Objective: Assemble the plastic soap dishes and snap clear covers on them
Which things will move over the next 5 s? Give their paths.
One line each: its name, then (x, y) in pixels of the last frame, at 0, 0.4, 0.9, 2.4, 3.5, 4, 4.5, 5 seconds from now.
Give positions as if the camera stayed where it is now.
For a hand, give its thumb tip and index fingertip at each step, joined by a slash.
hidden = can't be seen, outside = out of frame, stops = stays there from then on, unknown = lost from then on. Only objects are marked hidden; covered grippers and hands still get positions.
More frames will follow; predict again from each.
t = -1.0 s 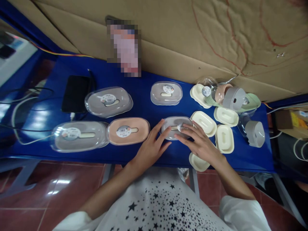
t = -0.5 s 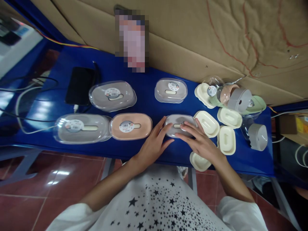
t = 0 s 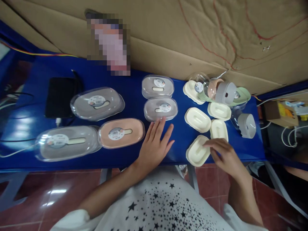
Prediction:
cream soap dish base: (199, 151) (180, 135) (175, 137) hidden hidden hidden hidden hidden
grey slotted soap tray: (226, 93) (226, 93) (220, 116) (170, 132) (170, 133) (171, 135) (173, 136) (173, 139)
clear cover with sticker: (199, 86) (199, 86) (199, 86) (199, 86) (199, 86) (212, 112) (174, 135) (173, 139)
peach slotted soap tray: (215, 88) (215, 88) (215, 88) (219, 94) (219, 110) stops
left hand: (173, 142)/(173, 127) (178, 160)/(177, 153) (161, 152)/(169, 148) (160, 145)/(164, 140) (161, 145)/(164, 139) (163, 148)/(164, 141) (166, 148)/(167, 135) (164, 149)/(168, 137)
right hand: (210, 147)/(201, 143) (210, 135)/(206, 123) (212, 132)/(218, 120) (198, 105)/(208, 85) (190, 103)/(189, 94) (225, 114)/(221, 112) (186, 139)/(187, 126) (177, 150)/(180, 138)

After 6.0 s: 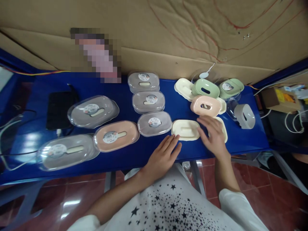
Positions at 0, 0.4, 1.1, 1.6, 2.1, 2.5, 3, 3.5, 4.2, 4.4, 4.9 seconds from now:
cream soap dish base: (186, 130) (178, 143) hidden hidden hidden hidden hidden hidden hidden hidden hidden
peach slotted soap tray: (206, 107) (193, 124) (172, 144) (171, 144) (164, 148) (162, 148) (162, 148) (166, 151) (165, 151) (165, 151) (170, 143)
clear cover with sticker: (204, 75) (204, 75) (204, 75) (204, 75) (204, 75) (203, 76) (184, 138) (169, 150) (168, 150) (168, 150) (171, 142)
green slotted soap tray: (206, 89) (206, 89) (206, 89) (206, 89) (204, 89) (200, 96) stops
left hand: (173, 152)/(181, 146) (170, 155)/(173, 152) (167, 158)/(167, 144) (163, 157)/(167, 146) (160, 161)/(160, 149) (159, 159)/(157, 149) (159, 160)/(158, 144) (161, 162)/(159, 141) (159, 160)/(158, 141) (159, 160)/(158, 140) (168, 155)/(165, 138)
right hand: (197, 129)/(194, 120) (199, 138)/(191, 128) (178, 158)/(166, 153) (177, 155)/(167, 151) (199, 99)/(200, 89) (207, 81)/(212, 68) (190, 140)/(183, 134) (171, 163)/(163, 159) (170, 162)/(160, 161) (169, 162)/(160, 159) (195, 114)/(199, 100)

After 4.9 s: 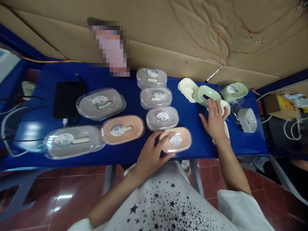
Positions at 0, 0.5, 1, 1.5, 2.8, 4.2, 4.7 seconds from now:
peach slotted soap tray: (175, 140) (200, 133) (174, 134) (184, 118) (188, 115) stops
clear cover with sticker: (176, 139) (200, 132) (170, 134) (180, 117) (188, 113) stops
grey slotted soap tray: (247, 120) (247, 120) (247, 120) (247, 120) (229, 120) (200, 143) (199, 145)
clear cover with sticker: (237, 112) (237, 112) (237, 112) (237, 112) (237, 112) (240, 118) (203, 144)
green slotted soap tray: (208, 96) (225, 120) (193, 140) (189, 143) (174, 142) (168, 140) (163, 130)
left hand: (172, 152)/(170, 135) (195, 145)/(197, 128) (166, 146)/(162, 131) (168, 135)/(171, 119) (165, 153)/(166, 139) (164, 152)/(171, 146) (157, 143)/(165, 140)
right hand: (200, 114)/(205, 100) (218, 135)/(224, 130) (192, 153)/(193, 148) (189, 155)/(187, 149) (220, 129)/(225, 122) (236, 129)/(245, 120) (205, 156)/(208, 146)

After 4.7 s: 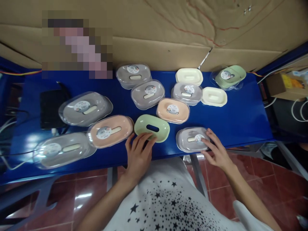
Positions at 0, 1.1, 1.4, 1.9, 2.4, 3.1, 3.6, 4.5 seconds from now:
grey slotted soap tray: (193, 139) (170, 148) (171, 144) (175, 143) (177, 143) (160, 149) (163, 149) (154, 118)
clear cover with sticker: (195, 139) (168, 148) (170, 144) (175, 144) (178, 143) (160, 150) (164, 149) (155, 117)
cream soap dish base: (214, 96) (214, 96) (214, 96) (214, 96) (214, 96) (218, 102) (203, 121) (203, 121)
green slotted soap tray: (152, 128) (149, 119) (149, 119) (149, 119) (149, 119) (149, 119) (149, 119) (209, 119)
left hand: (148, 143)/(156, 139) (163, 162)/(163, 143) (164, 158)/(163, 139) (165, 156)/(167, 136) (168, 154)/(170, 135) (150, 161)/(148, 145) (154, 162)/(152, 145) (155, 134)/(144, 118)
right hand: (202, 150)/(202, 140) (181, 158)/(178, 149) (207, 117)/(210, 102) (194, 106)/(199, 83) (193, 106)/(197, 88) (214, 111)/(216, 102) (180, 131)/(171, 125) (214, 130)/(214, 119)

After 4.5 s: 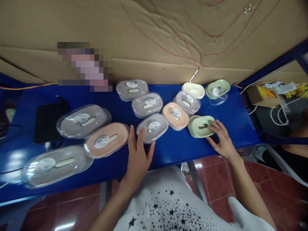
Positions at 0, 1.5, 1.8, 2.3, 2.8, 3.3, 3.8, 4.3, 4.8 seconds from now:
green slotted soap tray: (202, 126) (167, 149) (167, 149) (167, 151) (170, 149) (172, 147) (187, 120) stops
clear cover with sticker: (217, 93) (221, 105) (176, 152) (168, 152) (170, 149) (173, 147) (188, 119) stops
cream soap dish base: (193, 90) (193, 90) (193, 90) (193, 90) (193, 90) (194, 91) (204, 141) (165, 154) (167, 143)
green slotted soap tray: (218, 89) (218, 89) (218, 89) (218, 89) (218, 89) (218, 89) (218, 89) (219, 90) (189, 142)
left hand: (153, 143)/(143, 128) (158, 162)/(160, 151) (158, 163)/(157, 146) (160, 166)/(158, 145) (160, 163)/(162, 147) (167, 160)/(169, 155) (186, 147)/(190, 131) (157, 166)/(166, 157) (171, 159)/(169, 139)
right hand: (208, 137)/(207, 127) (211, 119)/(222, 103) (180, 166)/(173, 151) (173, 164)/(164, 152) (174, 164)/(169, 147) (202, 104)/(201, 98) (208, 156)/(206, 152) (214, 96)/(216, 89) (179, 156)/(182, 143)

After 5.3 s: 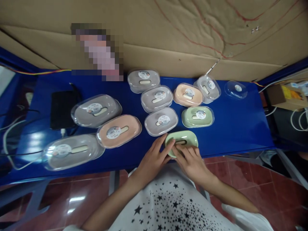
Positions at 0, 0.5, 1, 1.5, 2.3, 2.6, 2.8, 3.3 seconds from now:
green slotted soap tray: (181, 143) (183, 143) (180, 145) (184, 144) (184, 145) (218, 134) (227, 121) (221, 108)
clear cover with sticker: (236, 90) (236, 90) (236, 99) (207, 148) (185, 146) (221, 134) (230, 121) (223, 107)
left hand: (171, 155)/(175, 139) (173, 160)/(176, 142) (170, 156)/(174, 143) (172, 154)/(178, 140) (172, 156)/(174, 141) (157, 148)/(160, 139) (139, 147)/(136, 138) (136, 145)/(132, 132)
right hand: (178, 157)/(170, 147) (186, 160)/(176, 157) (228, 103)/(236, 95) (207, 154)/(211, 143) (188, 156)/(186, 147) (216, 144)/(222, 134) (223, 130)/(229, 120) (222, 114)/(224, 106)

